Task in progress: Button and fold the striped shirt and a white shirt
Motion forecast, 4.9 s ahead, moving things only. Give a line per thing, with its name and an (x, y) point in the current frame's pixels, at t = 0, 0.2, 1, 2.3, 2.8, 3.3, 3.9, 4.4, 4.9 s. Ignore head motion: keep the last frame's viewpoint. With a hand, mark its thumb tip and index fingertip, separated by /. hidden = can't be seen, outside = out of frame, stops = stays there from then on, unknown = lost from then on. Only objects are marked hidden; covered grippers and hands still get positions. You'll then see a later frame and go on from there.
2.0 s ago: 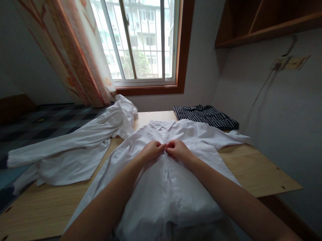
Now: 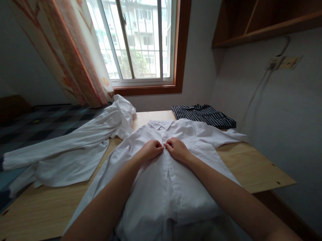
white button-up shirt: (167, 162) (167, 162) (167, 161) (166, 161) (166, 159) (164, 145) (167, 141) (165, 146) (166, 144)
left hand: (163, 148)/(161, 153) (162, 148)/(161, 150) (163, 144)/(163, 138) (143, 128)/(143, 125) (140, 133)/(139, 131) (134, 101)/(135, 101) (162, 136)/(160, 130) (161, 148)/(161, 141) (164, 140)/(162, 140)
right hand: (165, 144)/(166, 147) (165, 145)/(166, 149) (169, 144)/(170, 137) (186, 125)/(184, 121) (190, 124)/(190, 122) (194, 94)/(193, 93) (173, 132)/(169, 132) (171, 147)/(169, 144) (169, 140)/(168, 139)

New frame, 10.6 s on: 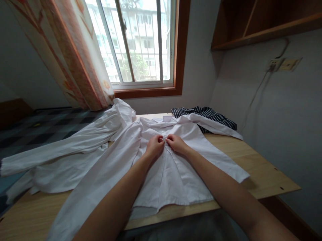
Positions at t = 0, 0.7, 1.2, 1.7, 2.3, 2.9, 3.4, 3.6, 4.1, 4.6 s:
white button-up shirt: (166, 147) (167, 145) (164, 139) (164, 137) (164, 139) (164, 139) (163, 138) (163, 139) (166, 139) (167, 138)
left hand: (163, 142)/(163, 138) (160, 143)/(159, 137) (159, 138)/(157, 133) (158, 136)/(158, 132) (160, 144)/(161, 146) (161, 148)/(160, 149) (160, 145)/(157, 149) (161, 141)/(156, 145) (170, 143)/(166, 145) (171, 146)/(166, 147)
right hand: (166, 140)/(167, 143) (173, 143)/(173, 141) (170, 143)/(170, 139) (171, 146)/(169, 142) (167, 148)/(169, 144) (172, 143)/(169, 145) (166, 147)/(165, 150) (166, 147)/(165, 149) (171, 143)/(169, 145) (172, 145)/(169, 145)

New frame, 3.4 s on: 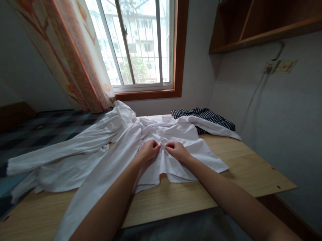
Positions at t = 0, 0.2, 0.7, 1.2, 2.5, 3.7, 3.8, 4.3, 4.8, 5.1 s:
left hand: (160, 146)/(157, 149) (160, 142)/(156, 146) (170, 143)/(165, 146) (170, 146)/(166, 148) (170, 147)/(167, 145) (169, 147)/(166, 146) stops

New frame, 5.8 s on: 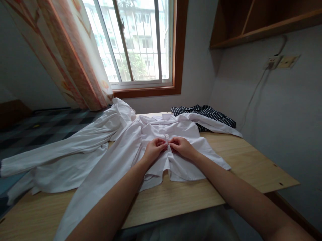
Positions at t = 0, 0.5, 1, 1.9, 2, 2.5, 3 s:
left hand: (169, 145)/(166, 143) (169, 142)/(165, 144) (168, 140)/(163, 143) (167, 142)/(164, 139) (166, 142)/(165, 139) (167, 145)/(166, 138) (159, 146)/(159, 144)
right hand: (169, 144)/(169, 147) (168, 144)/(167, 145) (167, 144)/(167, 145) (168, 141)/(169, 145) (168, 141)/(169, 145) (168, 141)/(171, 146) (175, 140)/(173, 143)

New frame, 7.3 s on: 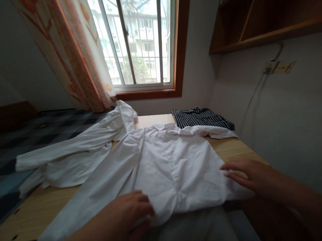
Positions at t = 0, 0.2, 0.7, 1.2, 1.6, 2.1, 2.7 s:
white button-up shirt: (172, 163) (173, 164) (173, 166) (173, 168) (172, 168) (172, 182) (175, 180)
left hand: (157, 204)/(160, 206) (174, 177)/(172, 162) (159, 186)/(161, 167) (162, 166)/(165, 159) (164, 162)/(163, 152) (164, 181)/(163, 164) (172, 154)/(173, 147)
right hand: (225, 175)/(220, 175) (187, 161)/(181, 158) (188, 167)/(186, 154) (185, 165)/(183, 153) (173, 157)/(171, 147) (174, 175)/(172, 160) (182, 148)/(182, 149)

